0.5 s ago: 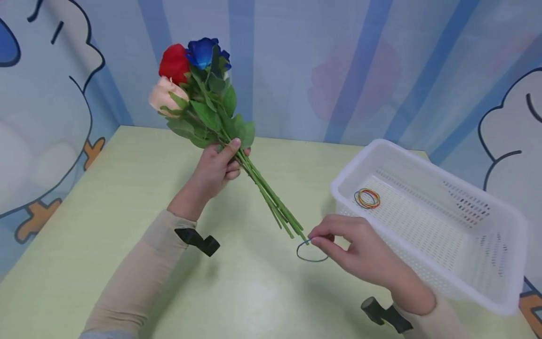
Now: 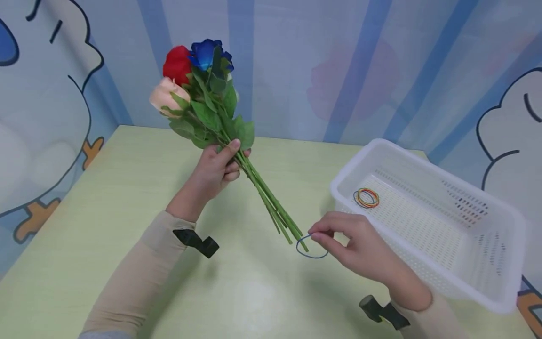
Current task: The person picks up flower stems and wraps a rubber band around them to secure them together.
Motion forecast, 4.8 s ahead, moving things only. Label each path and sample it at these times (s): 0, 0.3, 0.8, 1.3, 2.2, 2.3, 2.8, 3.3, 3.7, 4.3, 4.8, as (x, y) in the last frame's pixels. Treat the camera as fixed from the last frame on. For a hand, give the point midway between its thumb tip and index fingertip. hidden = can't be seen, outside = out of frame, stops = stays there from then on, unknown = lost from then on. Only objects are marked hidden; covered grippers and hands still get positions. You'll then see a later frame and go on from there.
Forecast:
bunch of artificial roses: (217, 122) (217, 123) (238, 137) (257, 148) (256, 151) (257, 150) (260, 153) (256, 153) (244, 150) (251, 151) (268, 159)
blue rubber band: (312, 246) (310, 237) (307, 234) (301, 231) (293, 222) (293, 223) (297, 220) (295, 219) (295, 218) (301, 216) (298, 208)
left hand: (243, 141) (243, 140) (260, 153) (274, 166) (275, 166) (274, 165) (279, 170) (274, 168) (266, 159) (274, 165) (283, 175)
right hand: (307, 233) (304, 222) (300, 216) (293, 208) (287, 203) (287, 204) (288, 194) (288, 195) (294, 203) (294, 195) (292, 188)

